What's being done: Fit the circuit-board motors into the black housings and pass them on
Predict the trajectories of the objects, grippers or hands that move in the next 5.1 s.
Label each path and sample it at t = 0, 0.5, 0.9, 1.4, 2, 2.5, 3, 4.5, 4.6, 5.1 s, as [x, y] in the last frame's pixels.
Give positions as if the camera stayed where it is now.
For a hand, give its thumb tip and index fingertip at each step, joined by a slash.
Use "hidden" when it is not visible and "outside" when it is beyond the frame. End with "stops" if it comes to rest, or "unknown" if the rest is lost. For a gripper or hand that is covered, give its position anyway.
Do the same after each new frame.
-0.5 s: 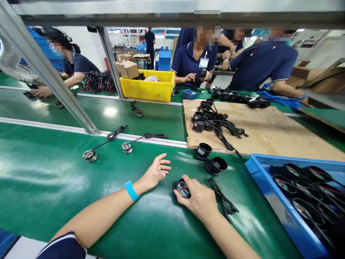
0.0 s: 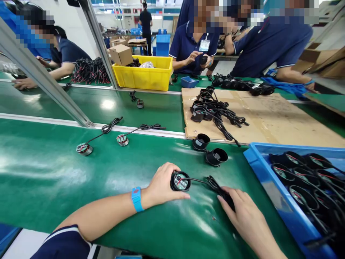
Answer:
black housing with fitted motor and cable: [181, 182] [206, 124] [201, 121] [201, 117] hidden hidden hidden hidden hidden hidden
pile of assembled motors with black cables: [211, 110] [211, 110] [211, 110] [209, 106] [208, 99] [208, 97] [211, 100] stops
circuit-board motor with cable: [140, 104] [140, 104] [140, 104] [140, 104] [140, 104] [160, 106] [166, 150] [165, 194] [166, 196] [171, 194]
left hand: [188, 203]/[179, 174] [213, 130]/[214, 117] [207, 128]/[200, 105] [209, 125]/[191, 106] [210, 112]/[192, 97] [170, 104]/[166, 100] [179, 156]/[177, 141] [158, 209]/[161, 161] [160, 198]/[160, 159] [193, 162]/[191, 153]
right hand: [218, 199]/[221, 189] [238, 139]/[244, 129] [229, 126]/[232, 119] [215, 119]/[230, 107] [215, 106]/[231, 96] [221, 110]/[224, 96] [185, 154]/[178, 135] [159, 200]/[167, 188] [160, 202]/[167, 190] [170, 203]/[173, 186]

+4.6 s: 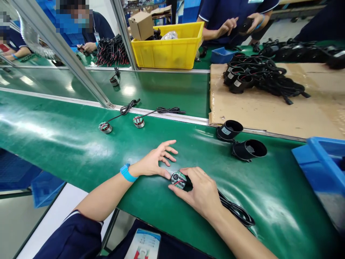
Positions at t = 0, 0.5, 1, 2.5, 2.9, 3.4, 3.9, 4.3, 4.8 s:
circuit-board motor with cable: [178, 180] [189, 180] [189, 179] [188, 176] [189, 177] [250, 169] [199, 172] [198, 173] [197, 165]
black cylindrical housing: [229, 131] [229, 131] [229, 131] [229, 131] [229, 131] [203, 156] [189, 173] [190, 173] [193, 165]
left hand: [172, 181]/[176, 142] [217, 150]/[215, 140] [190, 199]/[191, 172] [187, 173]/[192, 173] [219, 150]/[217, 122] [209, 171]/[211, 132] [198, 190]/[204, 158] [200, 192]/[203, 165] [203, 187]/[204, 157]
right hand: [172, 185]/[181, 175] [182, 188]/[188, 172] [184, 189]/[193, 176] [184, 185]/[194, 175] [190, 185]/[188, 171] [240, 180]/[251, 165] [201, 181]/[204, 166] [199, 181]/[203, 166] [239, 193]/[235, 187]

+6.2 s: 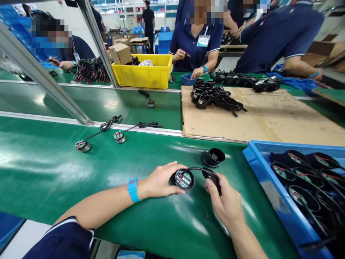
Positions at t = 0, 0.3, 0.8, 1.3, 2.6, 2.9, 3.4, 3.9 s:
circuit-board motor with cable: [183, 179] [184, 181] [184, 179] [192, 187] [218, 102] stops
black cylindrical housing: [183, 180] [184, 181] [183, 179] [190, 187] [217, 105] stops
circuit-board motor with cable: [151, 103] [151, 103] [151, 103] [151, 103] [177, 108] [159, 154] [177, 195] [179, 192]
left hand: [187, 196]/[187, 168] [188, 196]/[187, 169] [187, 198]/[186, 166] [169, 162]/[164, 139] [177, 119]/[171, 102] [170, 171]/[166, 139] [185, 220]/[182, 187] [179, 203]/[179, 195]
right hand: [208, 179]/[206, 172] [209, 179]/[207, 172] [188, 190]/[201, 165] [179, 184]/[188, 173] [188, 120]/[187, 102] [178, 148]/[180, 155] [185, 208]/[188, 188] [178, 205]/[183, 186]

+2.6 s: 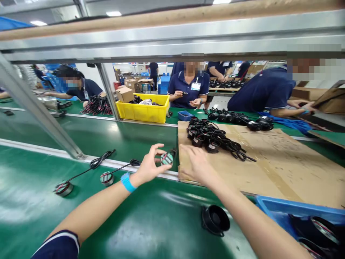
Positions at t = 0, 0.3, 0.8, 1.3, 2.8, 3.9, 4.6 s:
black cylindrical housing: [216, 219] [216, 219] [216, 219] [216, 219] [172, 249] [162, 249] outside
circuit-board motor with cable: [167, 159] [126, 256] outside outside outside outside outside
left hand: [170, 166]/[163, 147] outside/[150, 204] outside outside outside/[184, 233] outside/[176, 229] outside/[174, 235]
right hand: [182, 166]/[180, 147] [163, 221]/[166, 231] outside outside outside outside/[168, 235] outside/[167, 238]

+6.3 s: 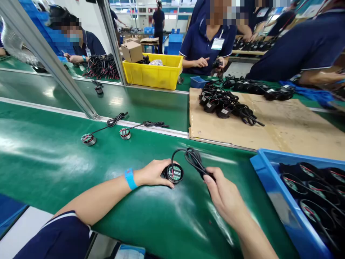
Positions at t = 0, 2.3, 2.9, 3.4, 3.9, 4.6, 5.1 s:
black cylindrical housing: [173, 173] [179, 189] [178, 185] [174, 172] [208, 127] [214, 114] [214, 114]
circuit-board motor with cable: [174, 173] [180, 190] [179, 186] [175, 172] [209, 127] [215, 111] [215, 111]
circuit-board motor with cable: [99, 90] [99, 90] [99, 90] [99, 90] [99, 90] [99, 90] [140, 92]
left hand: [179, 195]/[180, 168] [178, 195]/[179, 185] [180, 199]/[175, 182] [176, 189]/[176, 154] [210, 136]/[212, 123] [171, 104]/[164, 96] unknown

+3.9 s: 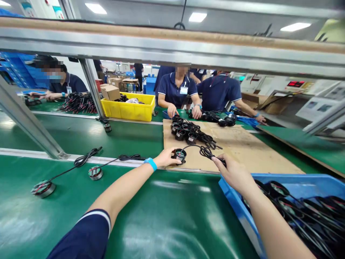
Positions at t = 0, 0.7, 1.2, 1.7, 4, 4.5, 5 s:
black cylindrical housing: [180, 155] [183, 142] stops
circuit-board motor with cable: [181, 155] [184, 140] stops
circuit-board motor with cable: [107, 127] [107, 127] [123, 132] [142, 137] hidden hidden [132, 244]
bunch of four black housings: hidden hidden hidden hidden outside outside [198, 206]
left hand: [182, 164]/[182, 151] [147, 135]/[140, 128] unknown
right hand: [212, 159]/[215, 161] [162, 175]/[163, 170] [155, 179]/[158, 170] [155, 179]/[160, 163] outside unknown

